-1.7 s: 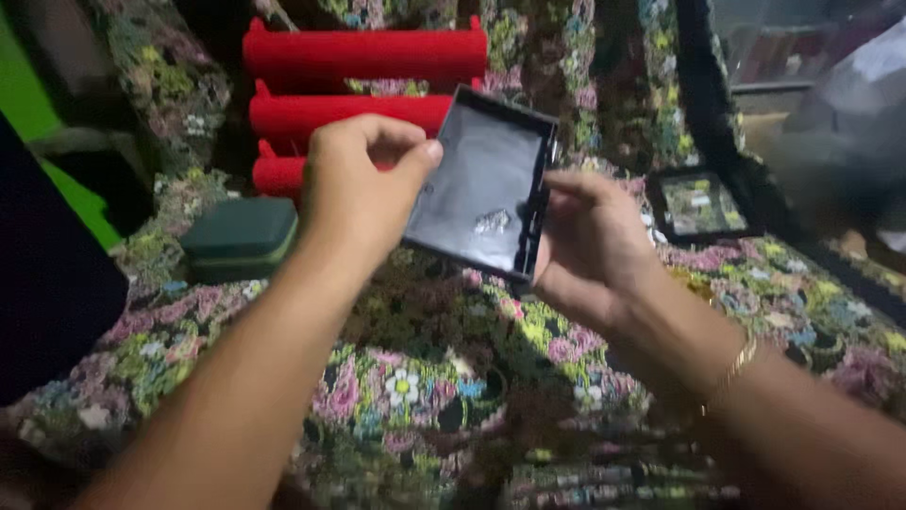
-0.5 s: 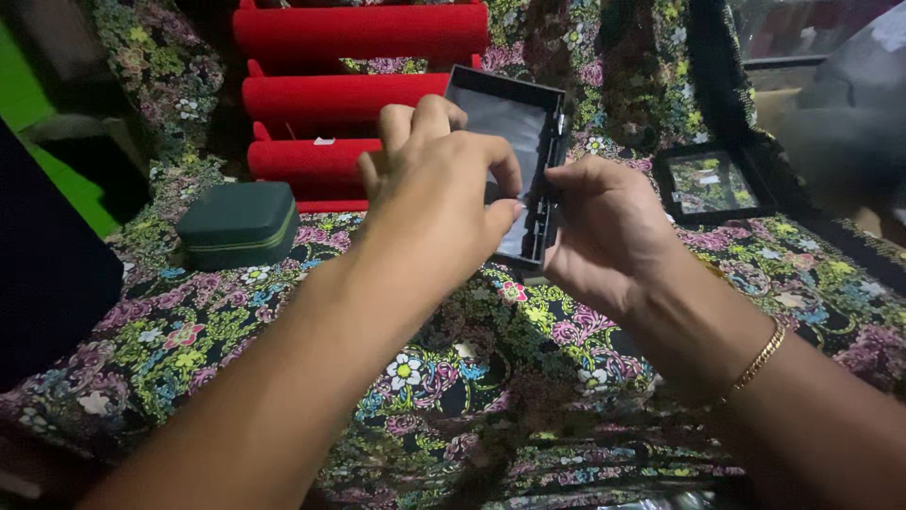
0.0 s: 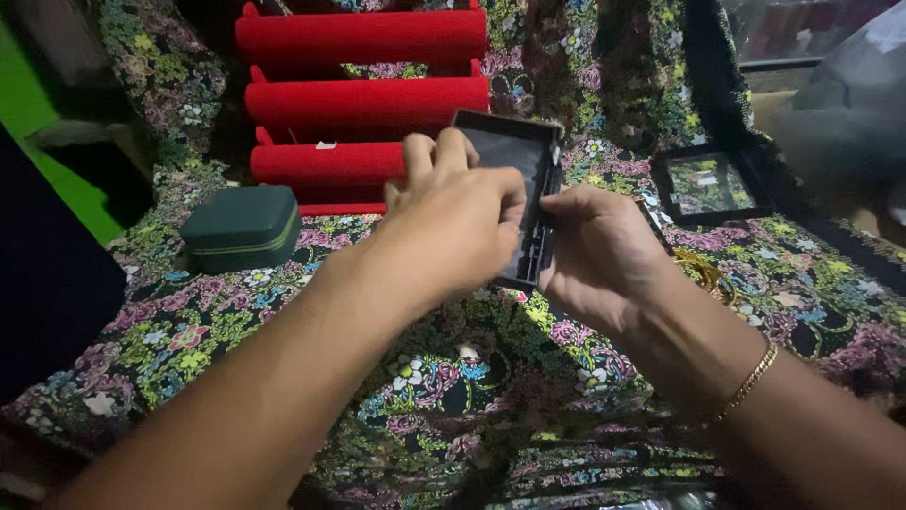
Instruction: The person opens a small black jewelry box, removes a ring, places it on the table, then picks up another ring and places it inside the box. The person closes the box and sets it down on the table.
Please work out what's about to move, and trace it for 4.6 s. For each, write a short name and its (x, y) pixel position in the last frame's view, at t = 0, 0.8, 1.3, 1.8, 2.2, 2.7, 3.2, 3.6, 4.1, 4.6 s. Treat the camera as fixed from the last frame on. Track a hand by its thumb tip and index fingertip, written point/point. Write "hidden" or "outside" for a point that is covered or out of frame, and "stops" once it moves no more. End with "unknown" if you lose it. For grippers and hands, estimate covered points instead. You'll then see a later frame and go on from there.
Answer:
black plastic jewelry box: (510, 191) (515, 188) (509, 202) (486, 222) (426, 268) (453, 285) (425, 302) stops
black and white slotted foam ring insert: hidden hidden hidden hidden (564, 248) (613, 119) (521, 158) (482, 202) (433, 208) (436, 221)
left hand: (505, 236)/(513, 217) (512, 218)/(502, 199) (521, 239)/(519, 219) (464, 233)/(468, 232) (409, 249)/(415, 265) (427, 229)/(430, 267) (656, 240)/(560, 155) (426, 95)/(485, 136) (418, 163)/(447, 171) (405, 184)/(406, 187)
right hand: (549, 195)/(511, 188) (566, 182)/(518, 178) (557, 190)/(517, 186) (544, 199)/(511, 194) (598, 294)/(566, 209) (668, 88)/(571, 121) (568, 144)/(497, 160) (506, 175)/(476, 201) (454, 251)/(478, 175) (500, 238)/(513, 234)

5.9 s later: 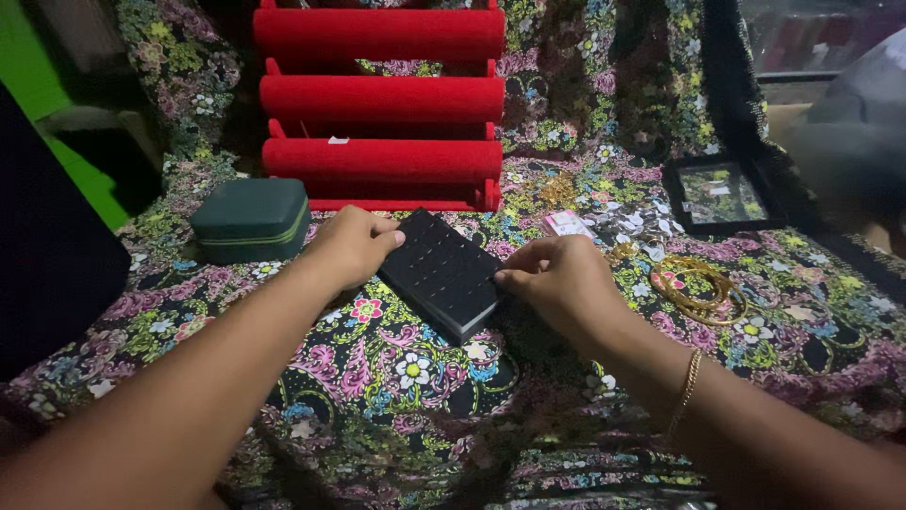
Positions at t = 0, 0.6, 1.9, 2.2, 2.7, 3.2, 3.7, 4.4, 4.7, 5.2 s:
black plastic jewelry box: (442, 290) (442, 283) (491, 295) (488, 294) (487, 284) (479, 270) (486, 264) (519, 257) (554, 248) (555, 270)
black and white slotted foam ring insert: (440, 269) (440, 272) (488, 292) (485, 295) (483, 290) (484, 284) (485, 277) (512, 269) (543, 257) (544, 277)
left hand: (400, 239)/(395, 225) (392, 236)/(390, 232) (430, 264)/(425, 263) (433, 272)/(424, 276) (428, 267)/(417, 245) (507, 332)/(473, 258) (505, 322)/(480, 250) (439, 260)/(428, 242) (475, 256)/(460, 223) (478, 253)/(461, 234)
right hand: (503, 279)/(508, 272) (504, 282)/(507, 272) (538, 272)/(532, 250) (536, 261)/(535, 258) (536, 265)/(538, 250) (507, 302)/(515, 251) (508, 310)/(515, 246) (561, 296)/(573, 243) (611, 269)/(621, 219) (632, 277)/(624, 243)

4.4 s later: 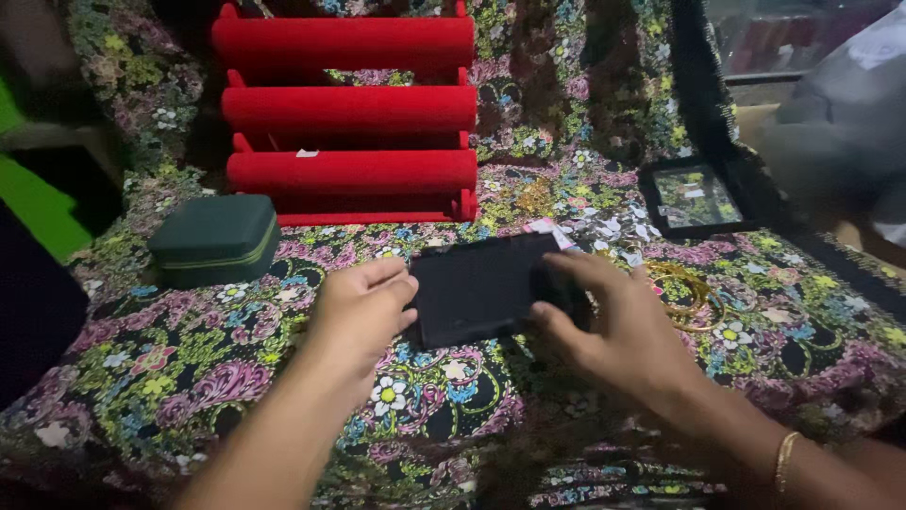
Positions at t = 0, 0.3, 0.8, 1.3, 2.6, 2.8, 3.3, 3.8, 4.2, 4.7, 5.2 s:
black plastic jewelry box: (488, 290) (520, 278) (522, 299) (530, 295) (533, 292) (532, 293) (528, 293) (524, 292) (513, 284) (514, 285) (549, 287)
black and white slotted foam ring insert: (488, 289) (520, 276) (522, 296) (530, 291) (533, 289) (532, 290) (528, 290) (524, 287) (513, 280) (514, 281) (550, 283)
gold ring with white tag: hidden hidden hidden hidden hidden hidden hidden hidden (623, 257) (688, 129) (647, 141)
left hand: (413, 283)/(402, 262) (451, 277)/(435, 243) (453, 273)/(436, 253) (459, 278)/(447, 254) (498, 304)/(463, 262) (494, 300)/(463, 262) (497, 309)/(461, 258) (509, 343)/(456, 258) (499, 330)/(447, 251) (498, 331)/(449, 255) (547, 254)/(497, 202)
right hand: (539, 316)/(550, 261) (589, 286)/(597, 235) (609, 294)/(600, 259) (673, 217)/(666, 205) (650, 202)/(645, 203) (639, 215)/(633, 208) (640, 236)/(638, 224) (637, 246)/(627, 233) (633, 253)/(637, 250) (678, 135)/(682, 135) (645, 144)/(624, 141)

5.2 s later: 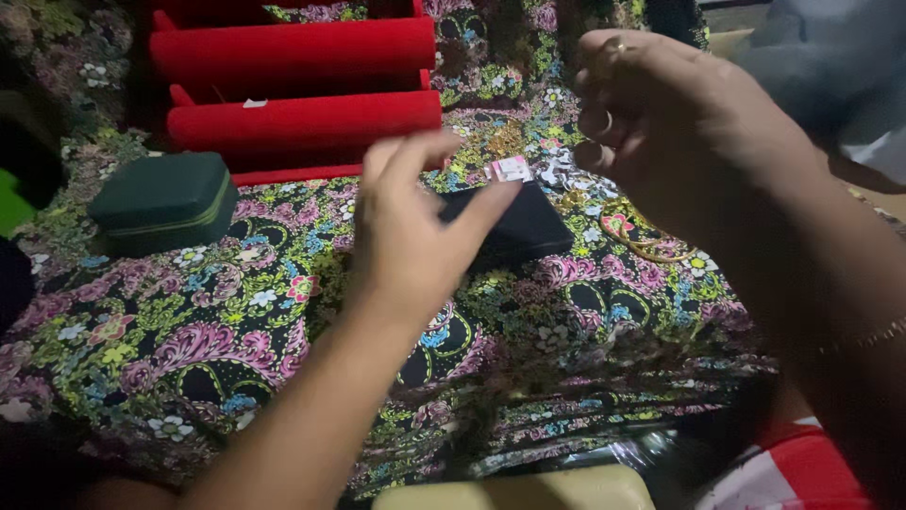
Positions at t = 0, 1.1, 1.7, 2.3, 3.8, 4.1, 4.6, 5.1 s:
gold ring with white tag: (614, 50) (517, 95) (512, 150) (472, 175) (377, 219) (394, 197) (405, 197) (411, 187)
left hand: (512, 193)/(456, 139) (497, 94)/(536, 112) (491, 127)/(509, 182) (442, 153)/(455, 171) (334, 191)/(344, 187) (342, 177)/(353, 174) (358, 145)/(377, 177) (353, 148)/(388, 172)
right hand: (612, 52)/(588, 52) (555, 100)/(537, 100) (537, 142)/(524, 148) (500, 181)/(492, 180) (400, 220)/(411, 219) (422, 205)/(426, 199) (424, 193)/(420, 208) (446, 194)/(430, 205)

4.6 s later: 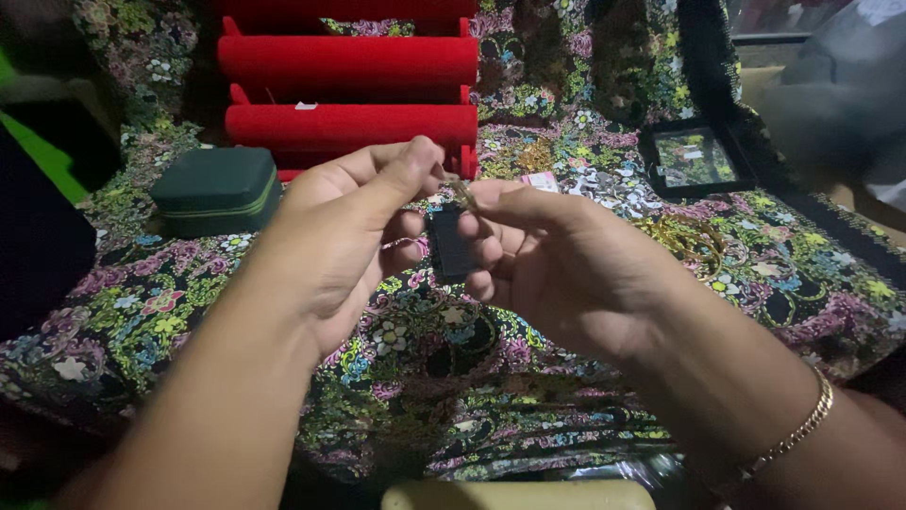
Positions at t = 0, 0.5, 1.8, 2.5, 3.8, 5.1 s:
black plastic jewelry box: (453, 248) (453, 248) (453, 248) (493, 240) (495, 234) (482, 226)
black and white slotted foam ring insert: (453, 245) (453, 245) (453, 245) (486, 237) (485, 231) (469, 227)
gold ring with white tag: (459, 191) (462, 183) (413, 175) (430, 187) (450, 201) (448, 205)
left hand: (422, 141)/(433, 172) (413, 143)/(441, 168) (421, 184)/(419, 177) (435, 198)/(430, 186) (444, 212)/(441, 196) (439, 210)/(433, 210)
right hand: (478, 188)/(471, 202) (495, 191)/(479, 200) (537, 210)/(523, 225) (497, 254)/(492, 241) (502, 256)/(491, 238) (488, 224)/(462, 210)

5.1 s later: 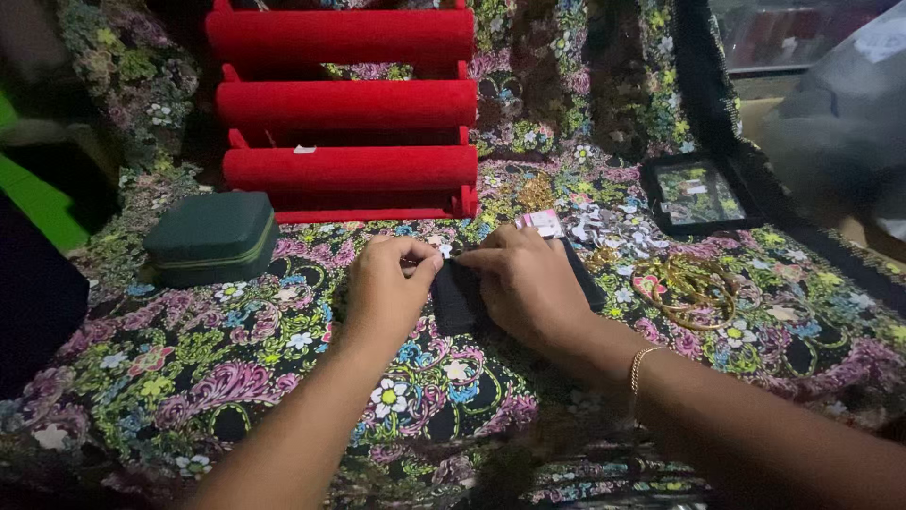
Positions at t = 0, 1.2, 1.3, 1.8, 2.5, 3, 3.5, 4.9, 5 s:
black plastic jewelry box: (481, 289) (487, 281) (485, 281) (483, 281) (494, 283) (492, 287) (490, 288) (503, 287) (505, 287)
black and white slotted foam ring insert: (467, 289) (468, 284) (466, 284) (467, 284) (492, 281) (489, 284) (487, 285) (503, 283) (505, 282)
left hand: (436, 260)/(431, 259) (439, 259)/(433, 259) (439, 258)/(435, 256) (438, 255)/(434, 246) (444, 256)/(435, 261) (444, 253)/(436, 256) (443, 243)/(437, 242) (442, 245)/(440, 243) (444, 257)/(444, 243)
right hand: (487, 276)/(460, 261) (486, 275)/(457, 256) (486, 274)/(457, 255) (487, 270)/(461, 254) (528, 279)/(529, 260) (525, 281)/(525, 263) (526, 282)/(528, 263) (591, 263)/(585, 252) (586, 269)/(580, 256)

